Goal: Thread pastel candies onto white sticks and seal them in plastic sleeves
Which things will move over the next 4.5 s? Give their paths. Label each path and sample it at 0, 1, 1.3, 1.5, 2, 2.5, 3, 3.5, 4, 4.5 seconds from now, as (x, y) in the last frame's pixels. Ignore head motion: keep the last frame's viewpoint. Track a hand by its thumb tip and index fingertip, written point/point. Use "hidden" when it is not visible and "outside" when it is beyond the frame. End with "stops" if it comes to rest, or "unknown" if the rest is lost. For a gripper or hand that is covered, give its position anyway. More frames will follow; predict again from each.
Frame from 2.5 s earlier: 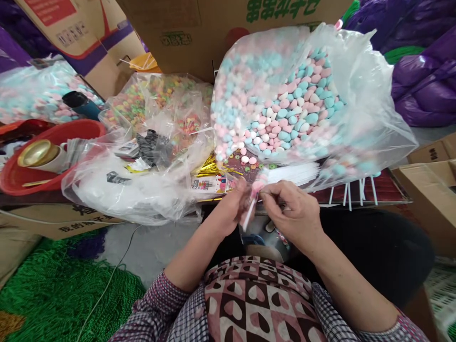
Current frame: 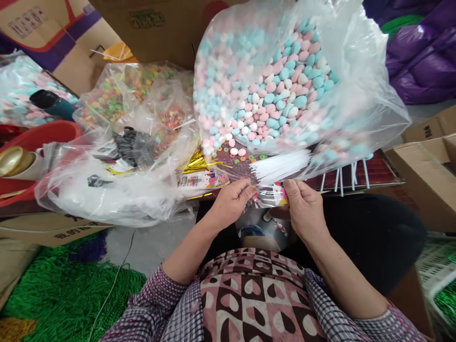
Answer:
clear printed plastic sleeve: (267, 195) (294, 186) (315, 188) (310, 169) (291, 168) (285, 169) (276, 187) (246, 186) (227, 172) (240, 168)
pastel candy skewer on white stick: (366, 160) (366, 160) (366, 160) (366, 160) (362, 153) (438, 121) (303, 155) (266, 165) (267, 137) (291, 130)
left hand: (257, 185)/(250, 200) (266, 182)/(258, 193) (278, 184)/(272, 193) (270, 170)/(265, 184) (255, 169)/(259, 187) (255, 170)/(256, 186) (254, 180)/(255, 193) (241, 181)/(240, 194) (233, 172)/(231, 183) (234, 165)/(242, 172)
right hand: (285, 181)/(281, 194) (282, 180)/(285, 192) (302, 175)/(293, 175) (366, 155)/(344, 161) (365, 162)/(363, 169) (404, 152)/(399, 156) (299, 174)/(284, 179) (269, 181)/(272, 187) (274, 148)/(281, 161) (294, 147)/(294, 156)

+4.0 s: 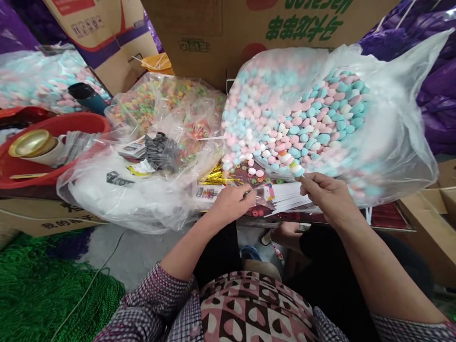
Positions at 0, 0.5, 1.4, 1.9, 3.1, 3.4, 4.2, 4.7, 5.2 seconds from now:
clear printed plastic sleeve: (260, 194) (260, 192) (268, 180) (286, 206) (259, 206) (270, 209) (253, 203) (254, 206) (258, 207)
pastel candy skewer on white stick: (291, 164) (315, 162) (297, 176) (284, 183) (281, 200) (278, 195) (270, 204) stops
left hand: (255, 192)/(251, 202) (253, 184)/(260, 192) (266, 176)/(267, 173) (291, 200)/(282, 193) (263, 187)/(264, 183) (271, 189)/(270, 188) (256, 186)/(255, 182) (254, 189)/(259, 185) (266, 193)/(265, 186)
right hand: (299, 176)/(303, 189) (318, 179)/(315, 186) (306, 189)/(304, 201) (291, 199)/(285, 199) (299, 218)/(289, 221) (290, 217)/(281, 214) (288, 221)/(279, 221) (286, 223)/(281, 231) (286, 223)/(280, 231)

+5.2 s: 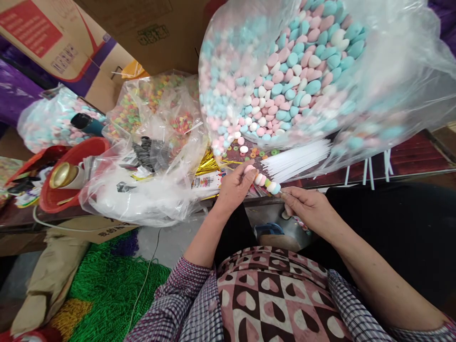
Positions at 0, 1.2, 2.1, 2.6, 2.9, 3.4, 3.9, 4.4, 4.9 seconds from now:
clear printed plastic sleeve: (251, 184) (253, 179) (277, 194) (275, 190) (277, 191) (281, 191) (274, 189) (278, 196) (273, 188)
pastel candy skewer on white stick: (264, 181) (282, 162) (301, 158) (297, 161) (298, 158) (317, 159) (303, 159) (301, 160) (296, 158)
left hand: (255, 169)/(256, 162) (244, 164)/(246, 150) (270, 192)/(265, 201) (266, 182)/(262, 188) (271, 184)/(264, 197) (276, 189)/(272, 192) (265, 180)/(263, 189) (268, 184)/(265, 199) (260, 181)/(259, 195)
right hand: (281, 195)/(278, 203) (292, 180)/(291, 190) (297, 178)/(301, 194) (288, 185)/(295, 195) (288, 185)/(295, 191) (295, 178)/(302, 195) (290, 182)/(297, 195) (289, 183)/(294, 199) (288, 188)/(292, 194)

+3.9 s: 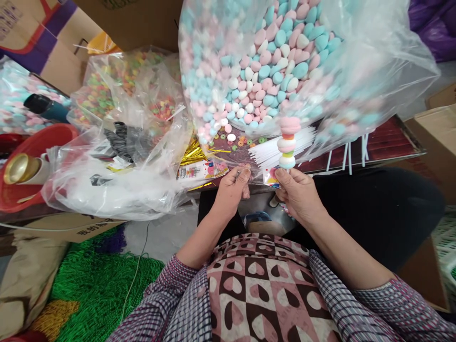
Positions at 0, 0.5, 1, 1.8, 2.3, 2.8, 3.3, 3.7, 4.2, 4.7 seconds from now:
clear printed plastic sleeve: (259, 177) (264, 184) (259, 176) (235, 166) (237, 168) (240, 169) (241, 170) (257, 177) (266, 189) (273, 183)
pastel candy skewer on white stick: (288, 145) (286, 147) (281, 145) (283, 159) (285, 174) (290, 175) (288, 176) (266, 147) (245, 161) (265, 153)
left hand: (251, 168)/(249, 177) (254, 172)/(251, 187) (245, 169)/(245, 184) (226, 159)/(229, 182) (229, 158)/(229, 175) (229, 159)/(231, 173) (233, 160)/(231, 176) (245, 166)/(244, 180) (256, 177)/(248, 192) (254, 176)/(250, 190)
right hand: (275, 168)/(281, 182) (274, 170)/(279, 186) (273, 175)/(277, 181) (289, 184)/(290, 197) (303, 191)/(315, 211) (310, 194)/(315, 208) (314, 190)/(308, 187) (278, 181)/(277, 174) (257, 189)/(261, 188) (271, 179)/(275, 185)

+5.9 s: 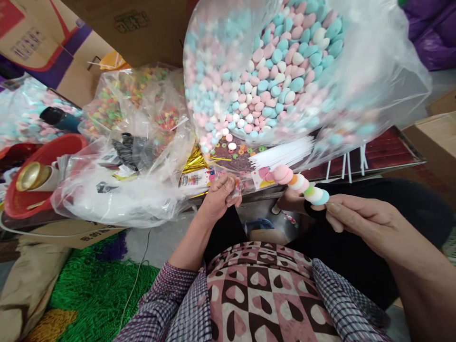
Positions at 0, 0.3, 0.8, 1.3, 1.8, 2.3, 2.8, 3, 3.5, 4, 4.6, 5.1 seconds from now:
clear printed plastic sleeve: (252, 180) (255, 183) (256, 190) (257, 202) (259, 199) (259, 203) (248, 193) (259, 190) (265, 186) (269, 175) (297, 157) (257, 174)
pastel candy skewer on white stick: (302, 185) (307, 187) (304, 200) (301, 211) (297, 205) (290, 206) (273, 205) (281, 205) (296, 229) (302, 245) (315, 226) (275, 204)
left hand: (234, 178)/(237, 187) (235, 179)/(239, 187) (237, 181)/(241, 189) (241, 188)/(246, 194) (245, 187)/(249, 192) (249, 194)/(249, 200) (190, 179)/(245, 161) (200, 183)/(253, 149) (302, 197)/(294, 180) unknown
right hand: (325, 203)/(339, 229) (332, 208)/(345, 228) (331, 212)/(353, 240) (329, 220)/(350, 243) (322, 209)/(336, 228) (312, 218)/(310, 217) (296, 223)/(290, 221) (301, 230)/(294, 232) (311, 252)/(300, 244) (312, 257)/(296, 242) (313, 247)/(297, 241) (283, 226)/(269, 209)

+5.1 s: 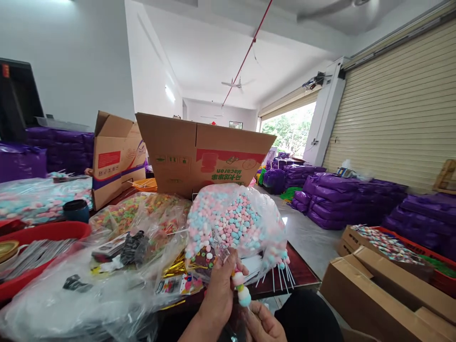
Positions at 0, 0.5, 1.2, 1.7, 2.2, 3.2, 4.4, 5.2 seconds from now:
clear printed plastic sleeve: (232, 263) (231, 261) (225, 266) (224, 264) (216, 264) (212, 270) (232, 262) (230, 275)
pastel candy skewer on white stick: (240, 285) (239, 282) (234, 289) (233, 284) (226, 283) (217, 279) (233, 267) (232, 282)
left hand: (238, 250)/(238, 261) (231, 255)/(236, 249) (224, 248)/(231, 255) (233, 257)/(234, 259) (222, 252)/(226, 248) (217, 255)/(221, 257) (240, 285)/(238, 300) (231, 271)/(241, 275)

